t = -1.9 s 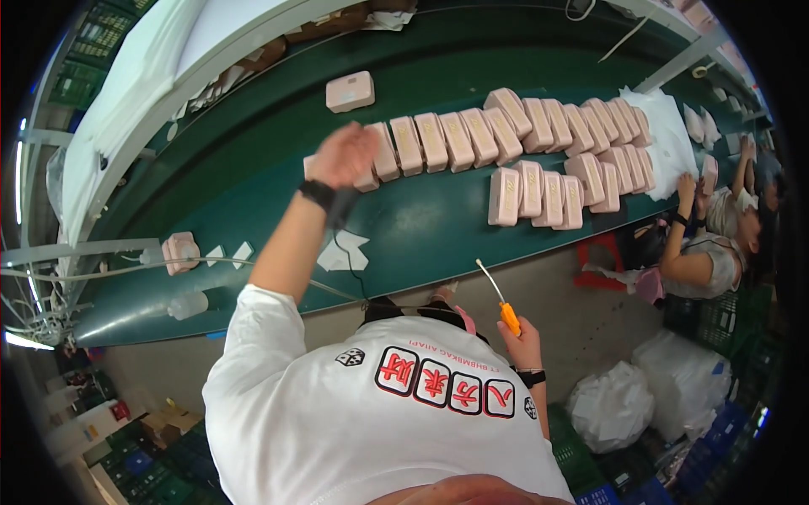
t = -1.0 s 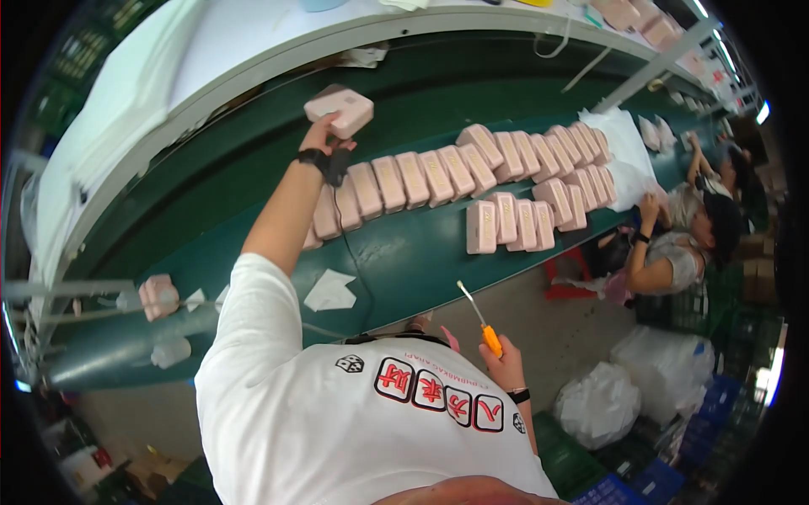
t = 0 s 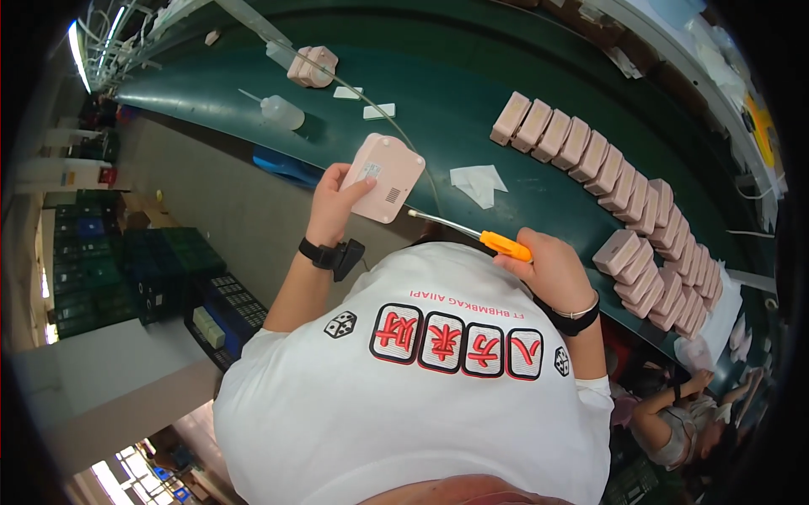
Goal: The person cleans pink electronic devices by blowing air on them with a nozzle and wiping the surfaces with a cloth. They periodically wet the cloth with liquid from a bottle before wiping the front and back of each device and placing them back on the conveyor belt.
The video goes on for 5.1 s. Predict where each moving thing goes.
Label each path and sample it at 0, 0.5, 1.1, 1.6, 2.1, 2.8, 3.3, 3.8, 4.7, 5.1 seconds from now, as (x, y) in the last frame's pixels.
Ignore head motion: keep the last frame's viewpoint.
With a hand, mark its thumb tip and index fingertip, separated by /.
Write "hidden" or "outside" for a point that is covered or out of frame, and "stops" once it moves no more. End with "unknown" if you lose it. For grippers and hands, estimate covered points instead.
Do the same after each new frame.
pink electronic device: (382, 178) (372, 183) (360, 181) (412, 163) (403, 154) (411, 139) (447, 137) (462, 143) stops
orange air nozzle gun: (504, 246) (488, 225) (492, 238) (558, 297) (569, 298) stops
white wiping cloth: (478, 183) (478, 183) (478, 183) (478, 183) (478, 183) (504, 151) (516, 124) (528, 134) (531, 151) (551, 162)
left hand: (370, 179)/(361, 172) (354, 199)/(364, 177) (339, 182)/(370, 177) (394, 173)/(397, 154) (397, 176)/(391, 134) (411, 169)/(397, 120) (455, 167)/(438, 114) (471, 171)/(462, 117) (462, 170)/(451, 120) (458, 172)/(445, 121)
right hand: (505, 254)/(531, 249) (488, 239)/(516, 236) (489, 253)/(508, 253) (552, 289)/(557, 289) (518, 250)/(520, 249) (512, 164)/(515, 156) (485, 176)/(473, 145) (494, 183)/(479, 153) (528, 167)/(527, 145) (563, 168)/(561, 147)

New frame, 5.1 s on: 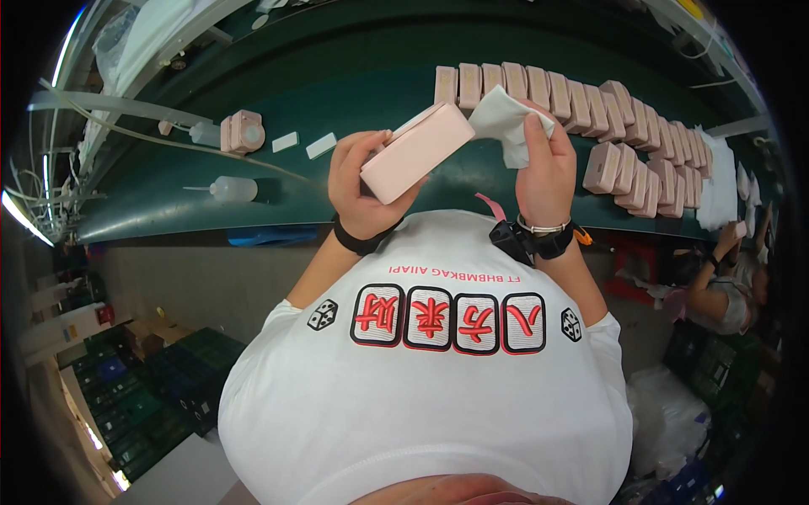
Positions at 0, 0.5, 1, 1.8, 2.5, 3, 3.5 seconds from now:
pink electronic device: (416, 151) (407, 161) (407, 160) (424, 163) (366, 129) (411, 130) (513, 164)
white wiping cloth: (506, 122) (452, 117) (486, 144) (493, 164) (511, 155) (494, 191) (552, 205)
left hand: (422, 175)/(385, 133) (432, 184)/(345, 129) (418, 203)/(335, 141) (405, 191)/(404, 137) (355, 131)/(408, 125) (407, 133)/(456, 142) (504, 156)/(509, 163)
right hand: (519, 122)/(507, 102) (427, 188)/(399, 157) (484, 146)/(467, 113) (453, 192)/(471, 123) (515, 134)/(509, 115) (488, 160)/(479, 148) (539, 178)/(537, 172)

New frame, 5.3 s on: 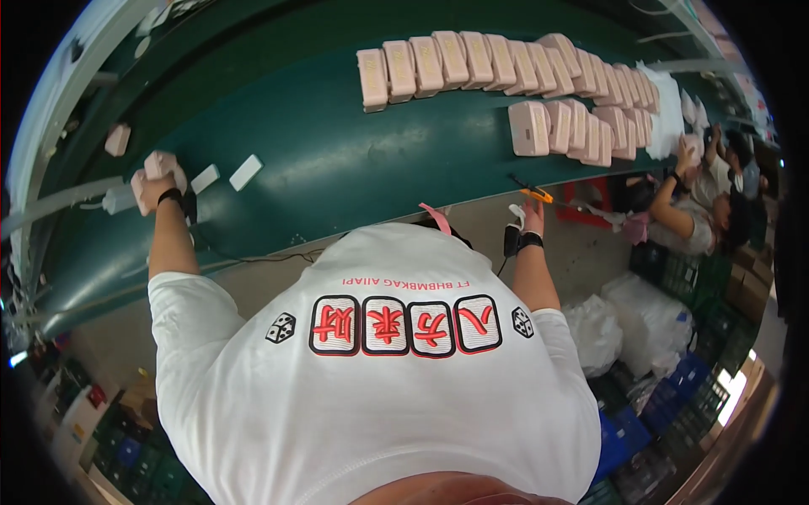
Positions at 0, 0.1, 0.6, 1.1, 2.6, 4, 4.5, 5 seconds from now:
pink electronic device: (164, 170) (177, 142) (297, 216) (285, 287) (299, 240) (395, 221) (392, 233) (381, 255)
orange air nozzle gun: (537, 194) (537, 194) (586, 172) (399, 238) (468, 202) (536, 240) stops
white wiping cloth: (516, 215) (518, 211) (552, 185) hidden hidden (411, 164) (396, 175) (376, 208)
left hand: (168, 172)/(147, 185) (180, 153)/(163, 155) (278, 217)/(277, 200) (295, 288)/(268, 282) (281, 241)/(286, 222) (355, 184)/(388, 169) (350, 202)/(373, 178) (342, 237)/(361, 212)
right hand: (523, 205)/(529, 198) (526, 195)/(527, 191) (562, 171)/(557, 163) (408, 252)/(418, 223) (467, 221)/(472, 205) (419, 211)/(390, 200) (423, 213)/(396, 199) (409, 213)/(385, 212)

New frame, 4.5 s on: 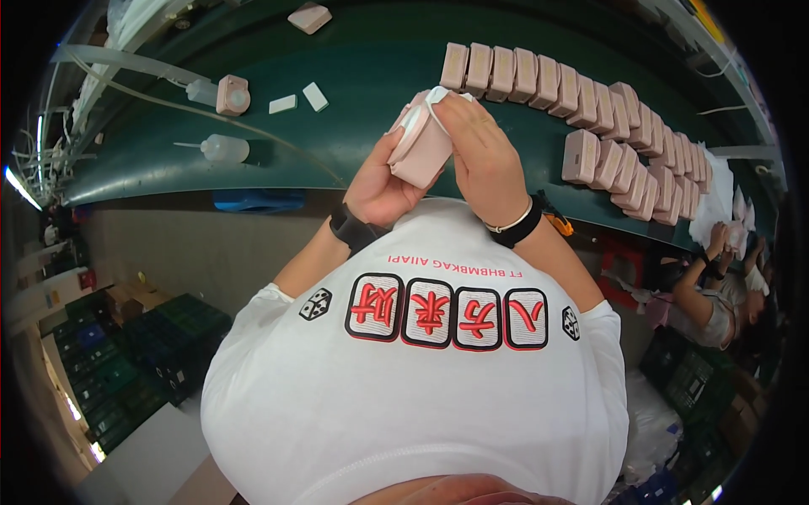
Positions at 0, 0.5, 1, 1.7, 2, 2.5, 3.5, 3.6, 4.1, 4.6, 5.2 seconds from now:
pink electronic device: (421, 143) (410, 171) (298, 184) (253, 252) (248, 235) (248, 213) (320, 190) (322, 189) (321, 182) (309, 160) (316, 161)
pink electronic device: (310, 18) (310, 18) (310, 18) (353, 12) (274, 55) (264, 81) stops
white wiping cloth: (439, 98) (416, 137) (409, 136) (383, 43) (318, 75) hidden hidden hidden hidden hidden hidden
white buffing block: (315, 97) (315, 97) (315, 97) (315, 97) (315, 97) (315, 99) (308, 169) (322, 144) (316, 133) (312, 165) (330, 138)
left hand: (397, 129)/(423, 123) (379, 164)/(403, 155) (273, 186)/(299, 171) (236, 260)/(261, 246) (234, 245)/(254, 229) (237, 221)/(252, 206) (298, 193)/(316, 181) (299, 194)/(318, 183) (298, 186)/(317, 175) (287, 166)/(303, 156) (294, 165)/(311, 154)
right hand: (454, 143)/(433, 115) (443, 154)/(422, 142) (397, 100)/(391, 107) (375, 9)/(374, 20) (298, 64)/(306, 55) (321, 108)/(335, 77) (342, 185)/(310, 169) (345, 168)/(316, 149) (342, 162)/(310, 144) (342, 167)/(306, 152) (350, 160)/(321, 141)

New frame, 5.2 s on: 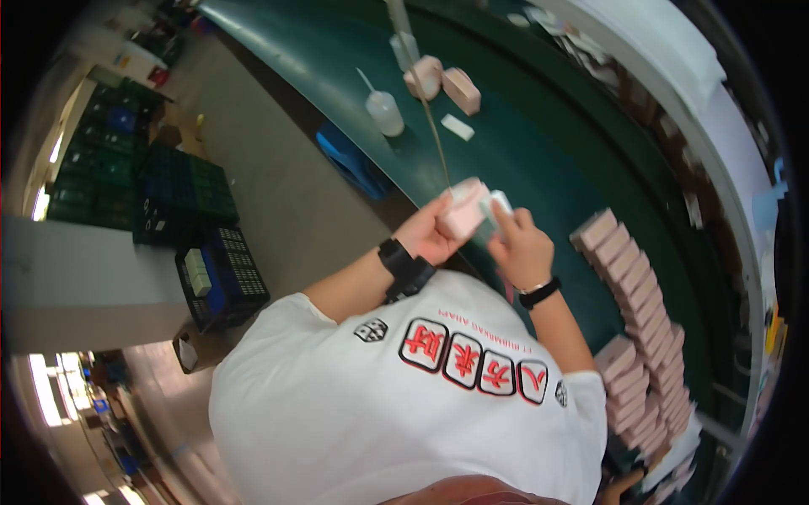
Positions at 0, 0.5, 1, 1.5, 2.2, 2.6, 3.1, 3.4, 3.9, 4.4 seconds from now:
pink electronic device: (463, 210) (448, 215) (476, 213) (478, 222) (485, 212) (514, 216) (547, 247) (556, 286) (604, 342) (609, 345)
white wiping cloth: hidden hidden hidden (505, 200) (525, 238) (533, 271) (555, 305) (559, 337) (570, 358) (580, 331)
white buffing block: (497, 211) (512, 203) (520, 211) stops
left hand: (446, 196)/(463, 199) (432, 204)/(447, 209) (459, 206)/(474, 209) (470, 217)/(484, 216) (463, 236)/(466, 190) (485, 233)/(493, 171) (515, 253)/(540, 205) (527, 272)/(557, 278) (479, 262)/(507, 249) (495, 235)/(505, 214)
right hand: (495, 241)/(491, 209) (509, 218)/(512, 195) (465, 209)/(453, 192) (514, 197)/(507, 176) (492, 236)/(508, 195) (524, 246)/(548, 204) (570, 293)/(561, 253) (567, 303)/(564, 284) (587, 347)/(602, 360) (584, 332)/(596, 337)

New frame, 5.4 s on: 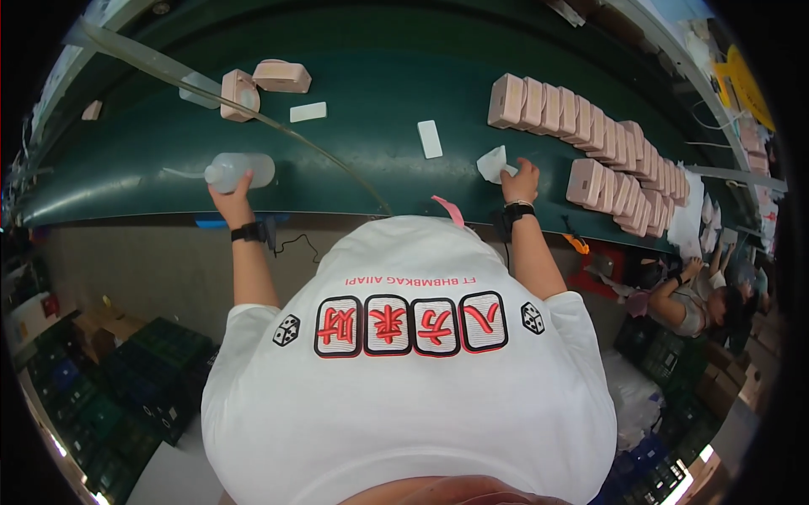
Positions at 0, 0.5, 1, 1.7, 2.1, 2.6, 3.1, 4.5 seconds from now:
pink electronic device: (282, 77) (282, 77) (282, 77) (282, 77) (282, 77) (282, 77) (282, 79) (477, 210)
white wiping cloth: (494, 164) (496, 149) (498, 136) (502, 138) (516, 135) (530, 169) (519, 189) (509, 173)
translucent squeeze bottle with spout: (239, 172) (370, 195) (439, 200) (449, 200) (438, 142) (381, 71) stops
left hand: (252, 171)/(220, 164) (368, 219)/(359, 151) (441, 215)/(448, 172) (449, 207)/(453, 172) (439, 161)/(432, 117) (374, 88)/(355, 59) (285, 65)/(255, 85) (482, 223)/(480, 152)
right hand: (498, 168)/(517, 160) (497, 149)/(500, 147) (514, 135)/(509, 126) (521, 130)/(510, 127) (536, 129)/(525, 124) (549, 165)/(541, 161) (534, 186)/(531, 183) (540, 200)/(524, 190)

